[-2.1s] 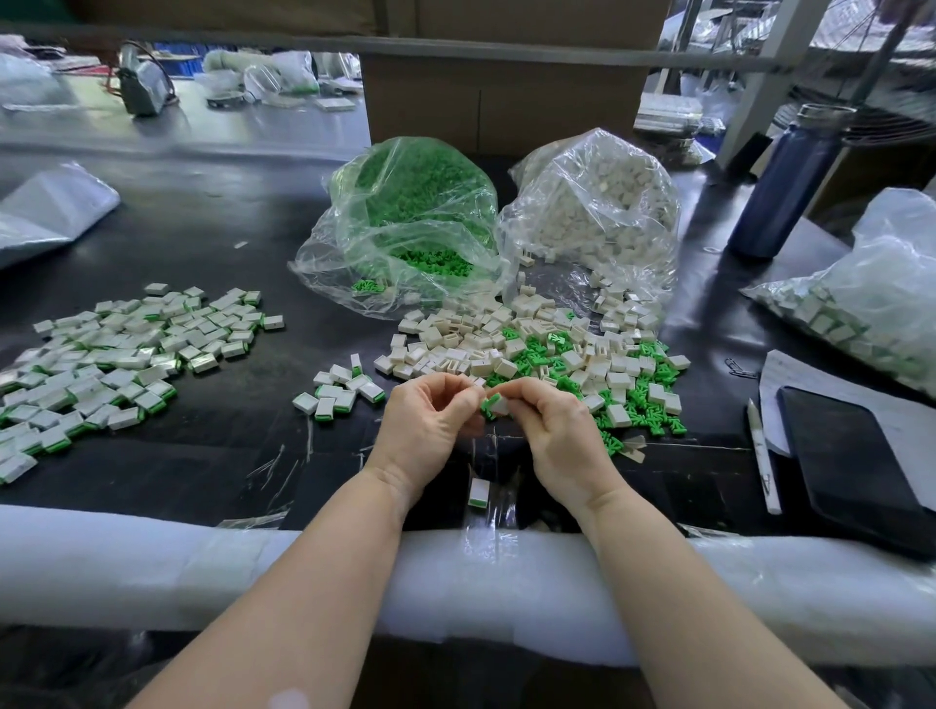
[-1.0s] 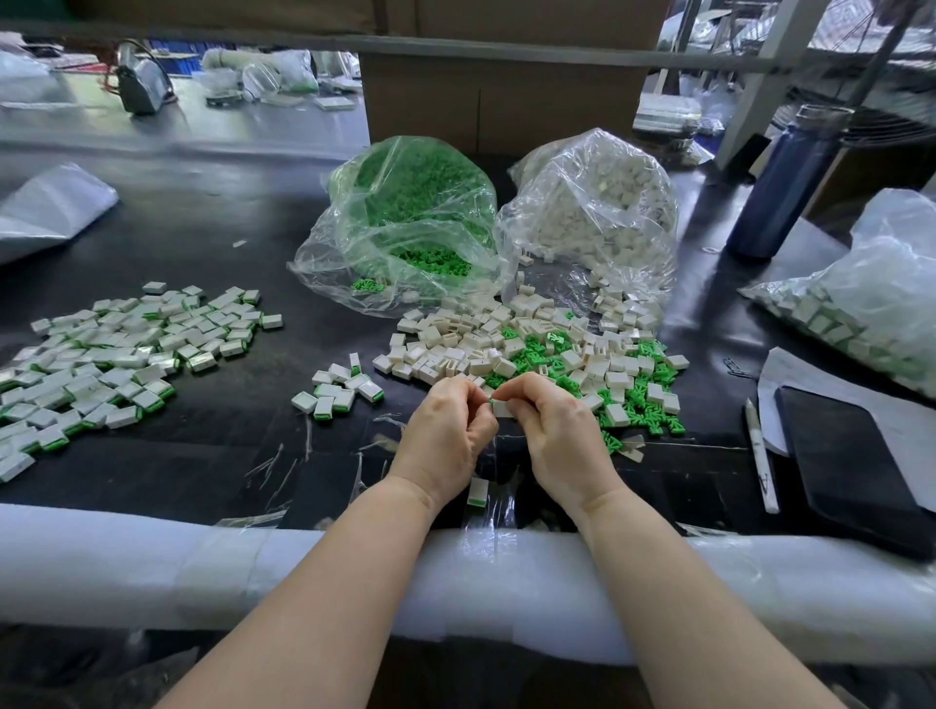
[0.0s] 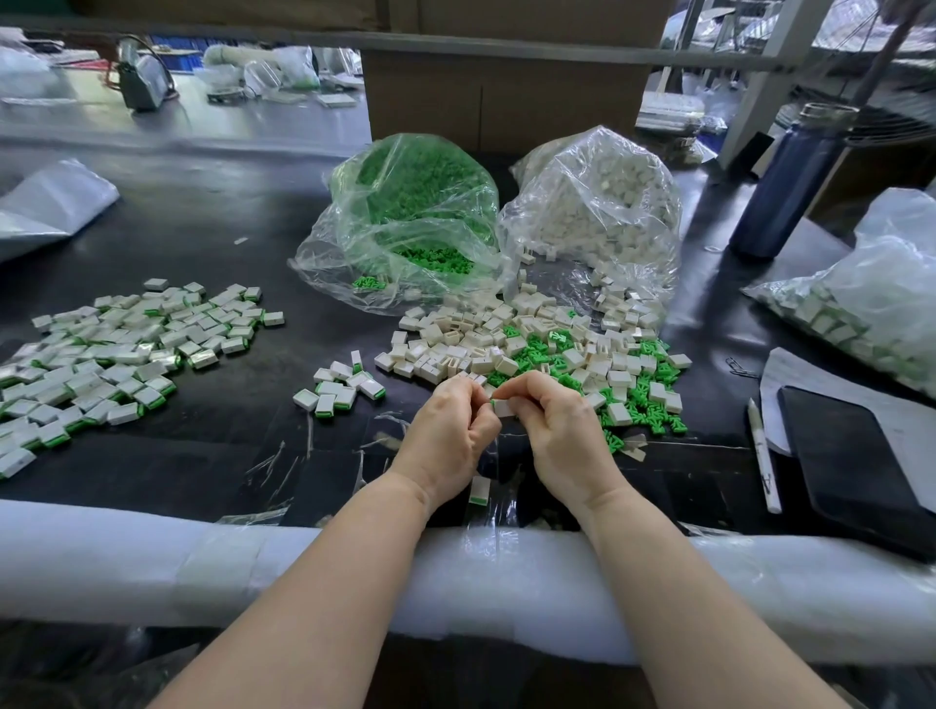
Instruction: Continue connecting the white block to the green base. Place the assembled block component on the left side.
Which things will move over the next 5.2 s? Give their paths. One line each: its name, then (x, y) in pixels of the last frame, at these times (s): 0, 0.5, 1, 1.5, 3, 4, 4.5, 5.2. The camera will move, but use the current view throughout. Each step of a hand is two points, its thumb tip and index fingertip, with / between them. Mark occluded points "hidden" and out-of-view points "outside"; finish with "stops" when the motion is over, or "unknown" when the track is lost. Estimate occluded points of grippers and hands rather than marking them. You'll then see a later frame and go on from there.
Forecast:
white block with green base: (502, 406) (509, 400) (512, 408) (511, 405) (503, 406) (495, 408) (501, 405) (426, 391)
left hand: (475, 411)/(485, 417) (512, 411)/(502, 395) (516, 417)/(504, 404) (513, 413)/(503, 398) (491, 404)/(488, 390) (488, 412)/(481, 397) (501, 401)/(493, 384) (417, 388)/(406, 362)
right hand: (511, 395)/(491, 396) (518, 389)/(496, 392) (516, 393)/(497, 399) (521, 392)/(499, 397) (510, 397)/(498, 391) (500, 404)/(494, 398) (505, 395)/(504, 391) (527, 393)/(520, 389)

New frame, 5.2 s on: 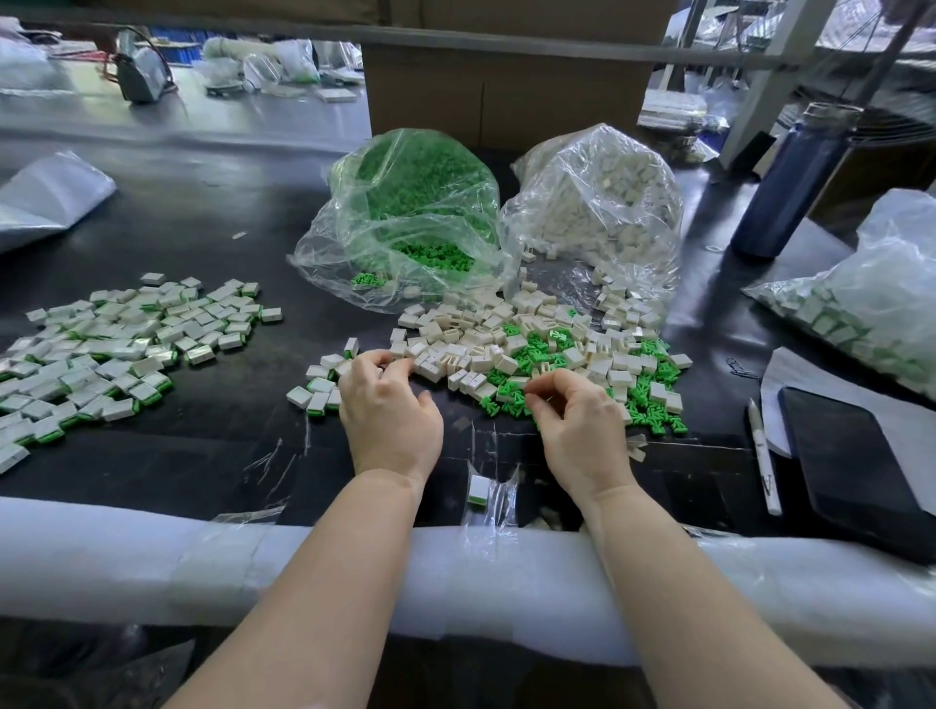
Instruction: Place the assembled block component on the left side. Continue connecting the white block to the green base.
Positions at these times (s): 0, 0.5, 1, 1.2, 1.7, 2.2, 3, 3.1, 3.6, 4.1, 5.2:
white block with green base: (425, 389) (374, 379) stops
white block: hidden hidden (473, 404) (485, 392) (490, 389) (488, 399) (496, 400) (495, 402) (499, 413) (502, 425) (501, 408)
green base: hidden hidden hidden (521, 394) (512, 386) (513, 388) (505, 400) (504, 402) (507, 412) (508, 424) (507, 407)
left hand: (416, 386)/(405, 360) (468, 395)/(472, 369) (473, 397)/(475, 386) (492, 398)/(500, 378) (495, 385)/(491, 381) (485, 391)/(501, 376) (500, 402)/(506, 393) (499, 404)/(506, 393) (498, 406)/(510, 403) (502, 419)/(515, 419) (503, 406)/(508, 400)
right hand: (527, 392)/(520, 388) (484, 407)/(489, 385) (510, 399)/(516, 400) (513, 396)/(517, 396) (509, 391)/(515, 390) (513, 388)/(512, 387) (507, 397)/(506, 396) (506, 397)/(503, 400) (506, 408)/(514, 400) (509, 424)/(515, 415) (506, 395)/(507, 409)

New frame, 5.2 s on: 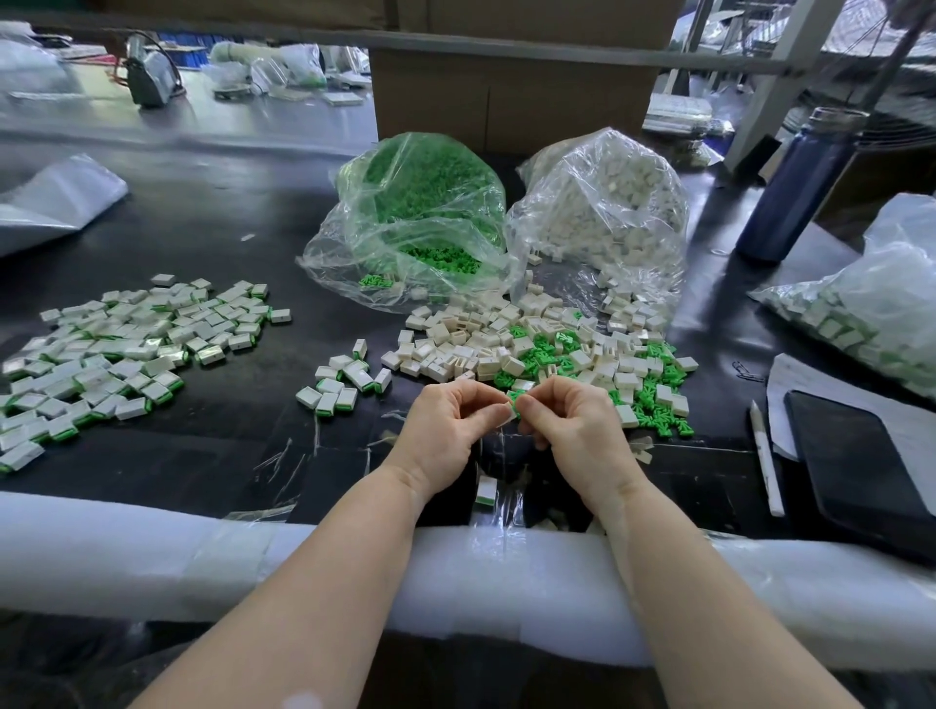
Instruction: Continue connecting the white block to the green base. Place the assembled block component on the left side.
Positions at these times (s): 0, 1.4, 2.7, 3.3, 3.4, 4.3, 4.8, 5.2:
white block: (509, 409) hidden (507, 404) (444, 376) (436, 378) (368, 396) stops
green base: (515, 408) hidden (510, 401) hidden hidden (371, 403) stops
white block: hidden hidden hidden (471, 396) (471, 396) (475, 396) (474, 410) (488, 410)
left hand: (511, 407)/(516, 401) (516, 413)/(527, 402) (514, 400)/(513, 399) (452, 374)/(453, 360) (409, 366)/(417, 351) (473, 384)/(469, 369) (473, 392)/(477, 375) (489, 398)/(481, 398)
right hand: (513, 397)/(515, 410) (500, 395)/(487, 407) (511, 396)/(509, 391) (526, 381)/(528, 390) (529, 380)/(532, 388) (521, 407)/(543, 414) (538, 396)/(529, 382) (530, 397)/(529, 389)

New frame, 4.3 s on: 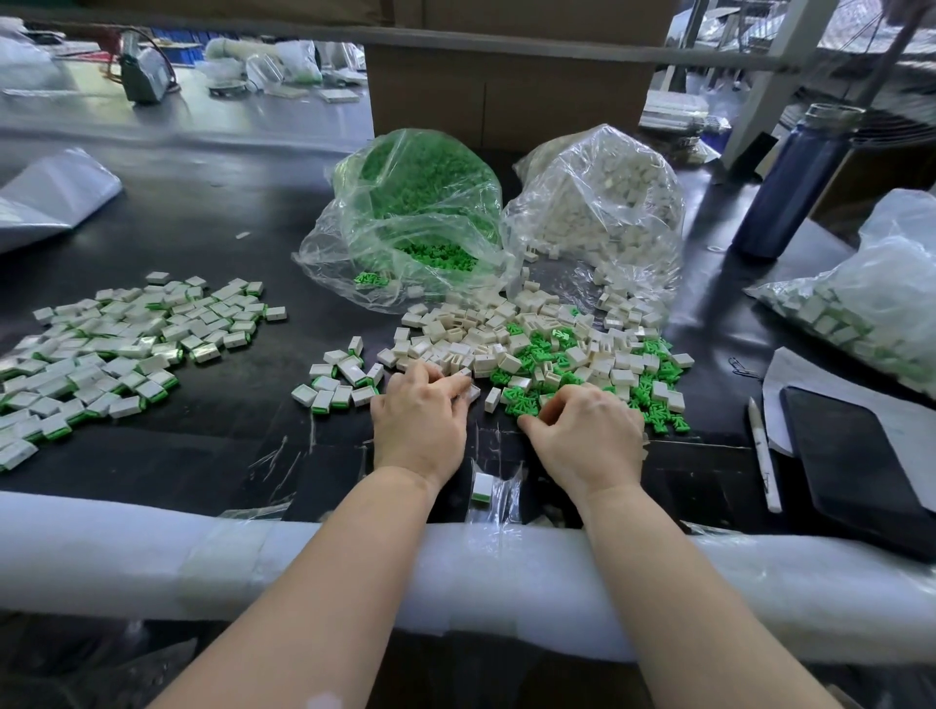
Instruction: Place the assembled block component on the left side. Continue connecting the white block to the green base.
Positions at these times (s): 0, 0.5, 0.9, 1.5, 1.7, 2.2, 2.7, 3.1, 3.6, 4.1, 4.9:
white block: (471, 393) (470, 407) (483, 407) (502, 398) (499, 396) (493, 389) (500, 396) (502, 397) (503, 399) (503, 409) (501, 399)
green base: hidden hidden (535, 393) (518, 384) (516, 388) (510, 389) (513, 393) (513, 393) (510, 395) (509, 400) (510, 390)
left hand: (469, 381)/(466, 366) (469, 389)/(473, 372) (485, 395)/(477, 395) (505, 397)/(508, 389) (502, 395)/(511, 383) (487, 384)/(496, 374) (495, 391)/(501, 391) (498, 393)/(500, 393) (497, 394)/(501, 395) (498, 401)/(509, 399) (509, 406)/(516, 384)
right hand: (518, 404)/(539, 411) (534, 392)/(525, 379) (526, 394)/(525, 386) (516, 390)/(516, 378) (519, 389)/(523, 381) (510, 394)/(516, 388) (511, 394)/(518, 391) (511, 394)/(519, 394) (509, 395)/(517, 395) (506, 405)/(516, 397) (510, 395)/(513, 392)

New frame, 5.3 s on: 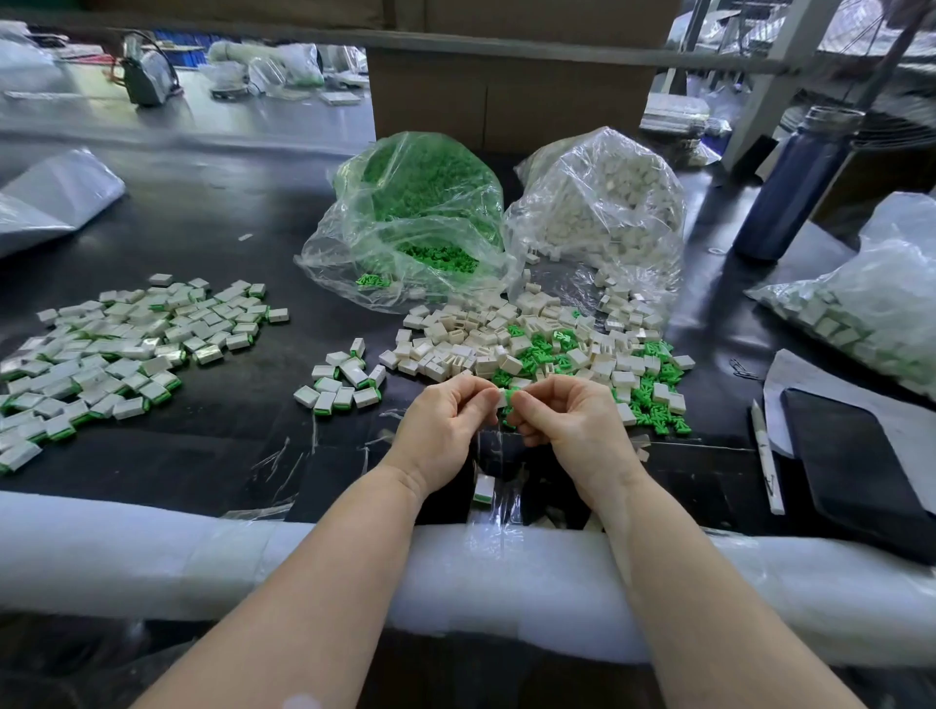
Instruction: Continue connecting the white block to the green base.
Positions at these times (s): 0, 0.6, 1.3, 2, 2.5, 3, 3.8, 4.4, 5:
white block: (500, 398) (504, 418) (499, 395) (506, 415) (511, 418) hidden hidden hidden hidden
green base: (509, 398) (507, 427) (514, 393) (511, 417) (515, 417) hidden hidden hidden hidden
left hand: (497, 388)/(505, 400) (503, 406)/(511, 418) (511, 398)/(510, 399) (506, 408)/(511, 401) (510, 410)/(513, 406) (515, 402)/(516, 393) (515, 407)/(527, 399) (517, 418)/(535, 410) (517, 420)/(533, 415)
right hand: (507, 397)/(508, 401) (505, 410)/(510, 421) (513, 390)/(511, 393) (510, 404)/(511, 413) (513, 406)/(513, 415) (508, 396)/(513, 404) (503, 388)/(488, 409) stops

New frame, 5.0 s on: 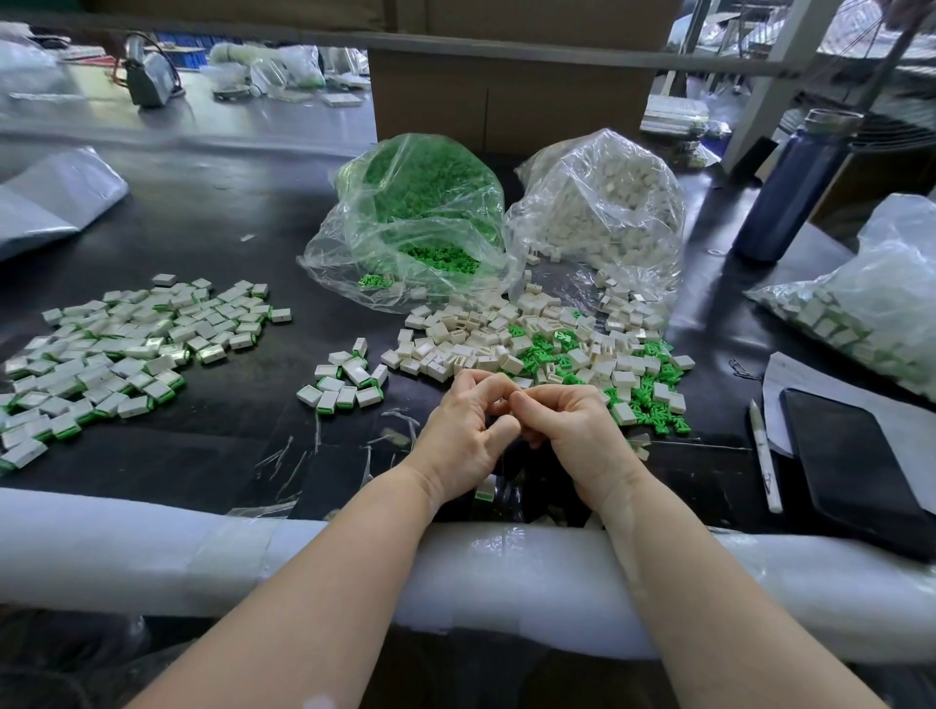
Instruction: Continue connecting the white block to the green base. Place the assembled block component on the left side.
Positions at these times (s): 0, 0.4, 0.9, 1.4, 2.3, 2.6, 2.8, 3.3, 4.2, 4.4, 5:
white block: hidden hidden hidden hidden (463, 380) (463, 380) hidden hidden (496, 395) (499, 396) (503, 409)
green base: hidden hidden hidden hidden (512, 417) (512, 417) (512, 417) (511, 411) (511, 398) stops
left hand: (519, 419)/(535, 414) (516, 419)/(532, 412) (516, 418)/(531, 411) (516, 401)/(520, 398) (413, 377)/(396, 360) (430, 382)/(408, 356) (461, 389)/(475, 365) (497, 408)/(497, 404) (492, 389)/(504, 383) (493, 392)/(505, 387) (497, 399)/(516, 400)
right hand: (503, 396)/(491, 411) (503, 395)/(489, 410) (505, 393)/(495, 416) (509, 395)/(510, 391) (532, 381)/(536, 394) (528, 390)/(533, 401) (522, 401)/(526, 404) (503, 409)/(512, 396) (511, 396)/(508, 389) (510, 396)/(516, 392) (508, 408)/(517, 395)

